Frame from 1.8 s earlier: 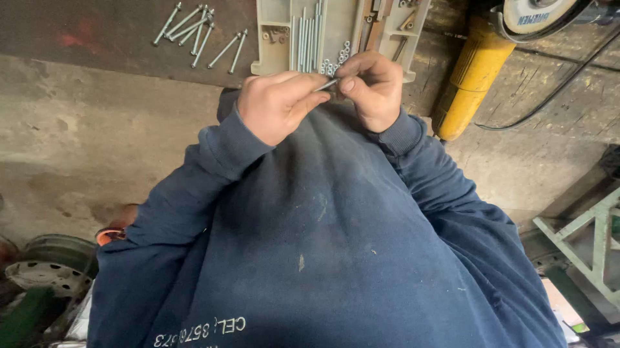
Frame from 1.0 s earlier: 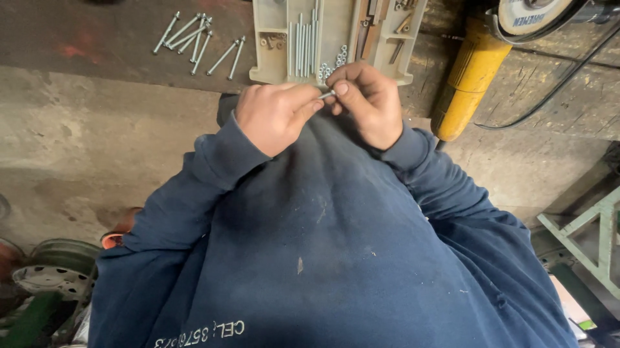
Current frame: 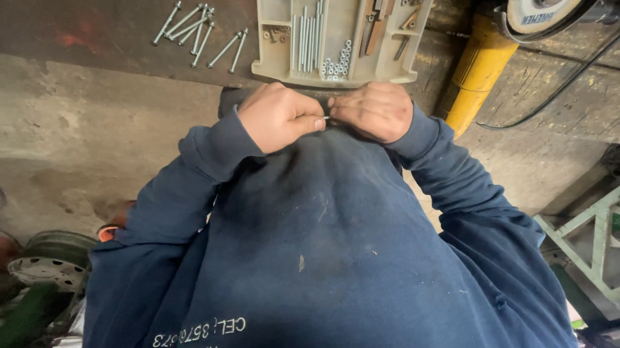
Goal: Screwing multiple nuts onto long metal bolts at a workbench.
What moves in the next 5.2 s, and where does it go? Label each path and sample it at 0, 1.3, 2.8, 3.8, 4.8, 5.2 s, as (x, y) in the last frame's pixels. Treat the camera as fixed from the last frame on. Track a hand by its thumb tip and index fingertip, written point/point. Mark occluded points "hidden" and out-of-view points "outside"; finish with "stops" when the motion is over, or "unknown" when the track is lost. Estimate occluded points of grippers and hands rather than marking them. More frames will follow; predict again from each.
long threaded metal bolt: (323, 118) (336, 111) (258, 65) (297, 97) (318, 105) (319, 105)
small hex nut: hidden (345, 111) (247, 50) hidden hidden hidden
left hand: (322, 124)/(320, 122) (329, 116)/(330, 108) (258, 61)/(251, 52) (296, 102)/(301, 97) (315, 108)/(312, 101) (306, 110)/(319, 102)
right hand: (342, 117)/(337, 110) (344, 125)/(349, 120) (302, 40)/(314, 27) (338, 79)/(340, 60) (324, 112)/(335, 94) (334, 92)/(342, 111)

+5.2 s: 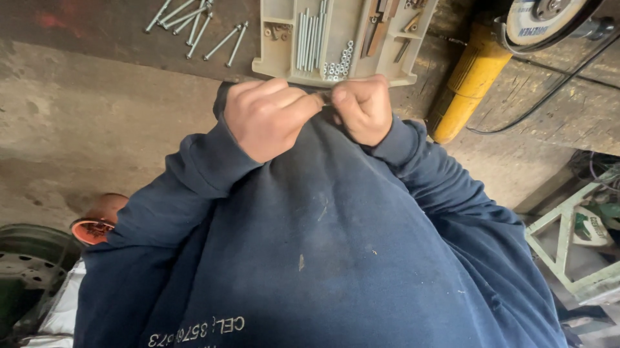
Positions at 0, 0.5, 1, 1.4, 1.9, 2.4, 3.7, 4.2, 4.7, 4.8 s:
long threaded metal bolt: (321, 103) (334, 110) (339, 109) (339, 106) (204, 45) (198, 44) (202, 39) (193, 44) (183, 49) (183, 49)
small hex nut: (336, 106) (338, 112) (336, 113) (334, 110) (217, 32) (215, 30) (213, 28) hidden hidden hidden
left hand: (307, 108)/(322, 100) (311, 113)/(324, 106) (317, 115)/(324, 106) (320, 115)/(323, 105) (203, 50)/(202, 41) (203, 45)/(199, 42) (210, 46)/(206, 30) (226, 52)/(224, 40) (233, 63)/(230, 54) (243, 67)/(239, 57)
right hand: (334, 91)/(340, 111) (342, 115)/(351, 114) (339, 122)/(340, 103) (342, 135)/(338, 103) (338, 74)/(344, 69) (348, 41)/(347, 35) (341, 72)/(344, 61) unknown

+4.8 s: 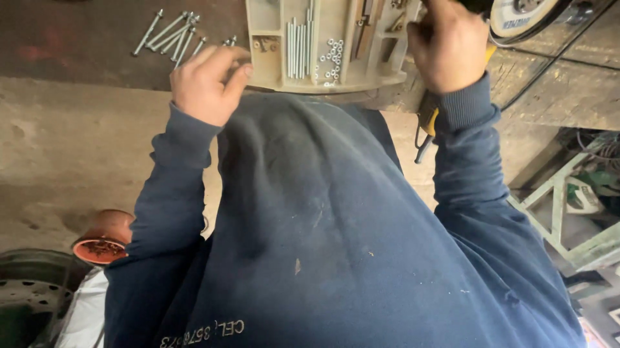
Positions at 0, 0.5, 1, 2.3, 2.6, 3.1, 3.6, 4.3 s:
left hand: (249, 65)/(246, 55) (319, 83)/(317, 72) (310, 85)/(308, 74) (309, 88)/(307, 75) (308, 88)/(306, 75) (291, 76)/(287, 66) (282, 54)/(282, 33) (295, 57)/(299, 37)
right hand: (420, 29)/(422, 12) (345, 72)/(344, 51) (342, 59)/(341, 50) (343, 58)/(346, 42) (346, 54)/(347, 44) (339, 55)/(349, 50) (334, 65)/(343, 49) (359, 70)/(361, 57)

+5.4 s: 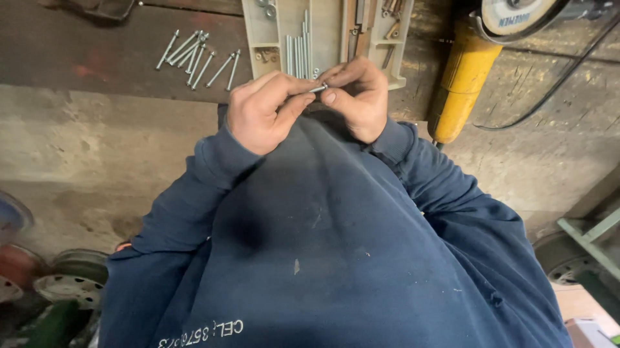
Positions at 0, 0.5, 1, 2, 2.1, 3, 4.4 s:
long threaded metal bolt: (310, 92) (300, 102) (303, 104) (309, 107) (309, 107) (320, 121) (291, 99)
small hex nut: (325, 85) (317, 99) (320, 103) (324, 107) (322, 105) (328, 121) (260, 97)
left hand: (310, 94)/(310, 82) (304, 108)/(288, 103) (303, 112)/(287, 106) (299, 113)/(299, 108) (303, 113)/(298, 109) (315, 123)/(303, 127) (284, 103)/(280, 90)
right hand: (328, 92)/(337, 82) (318, 102)/(324, 93) (309, 114)/(319, 93) (328, 93)/(332, 119) (321, 100)/(326, 108) (348, 133)/(339, 127) (328, 92)/(334, 80)

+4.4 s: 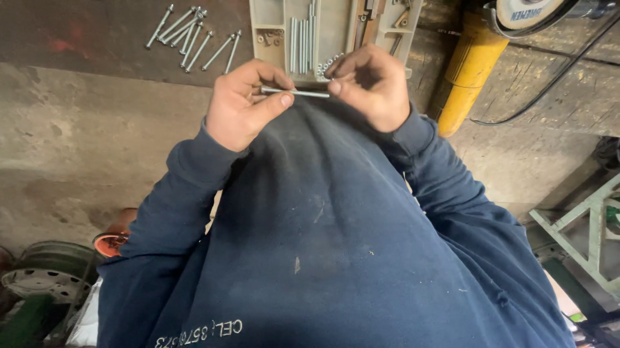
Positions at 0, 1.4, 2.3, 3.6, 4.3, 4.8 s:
long threaded metal bolt: (295, 93) (314, 105) (318, 110) (317, 111) (321, 113) (310, 101)
small hex nut: (331, 94) (338, 100) (340, 107) (333, 108) (344, 112) (339, 95)
left hand: (289, 98)/(285, 83) (307, 113)/(306, 103) (311, 119)/(310, 108) (314, 118)/(307, 110) (315, 115)/(308, 114) (308, 108)/(304, 97)
right hand: (332, 87)/(339, 75) (339, 85)/(343, 106) (346, 141)/(354, 112) (337, 111)/(341, 101) (355, 122)/(350, 105) (353, 129)/(338, 84)

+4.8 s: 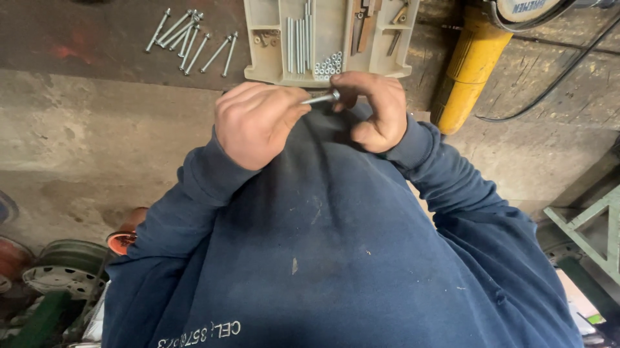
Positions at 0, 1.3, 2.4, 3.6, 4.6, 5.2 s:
long threaded metal bolt: (306, 102) (268, 86) (280, 95) (237, 71) (187, 35) (185, 47)
small hex nut: hidden (308, 88) (323, 92) (279, 72) hidden hidden
small hex nut: (335, 95) (229, 81) (239, 96) (199, 67) hidden hidden
left hand: (305, 108)/(300, 97) (281, 87)/(271, 80) (296, 98)/(297, 87) (254, 72)/(258, 64) (200, 48)/(180, 54) (299, 80)/(299, 57)
right hand: (350, 128)/(335, 83) (305, 98)/(308, 89) (317, 98)/(328, 86) (314, 97)/(326, 84) (286, 52)/(285, 18) (315, 73)/(320, 59)

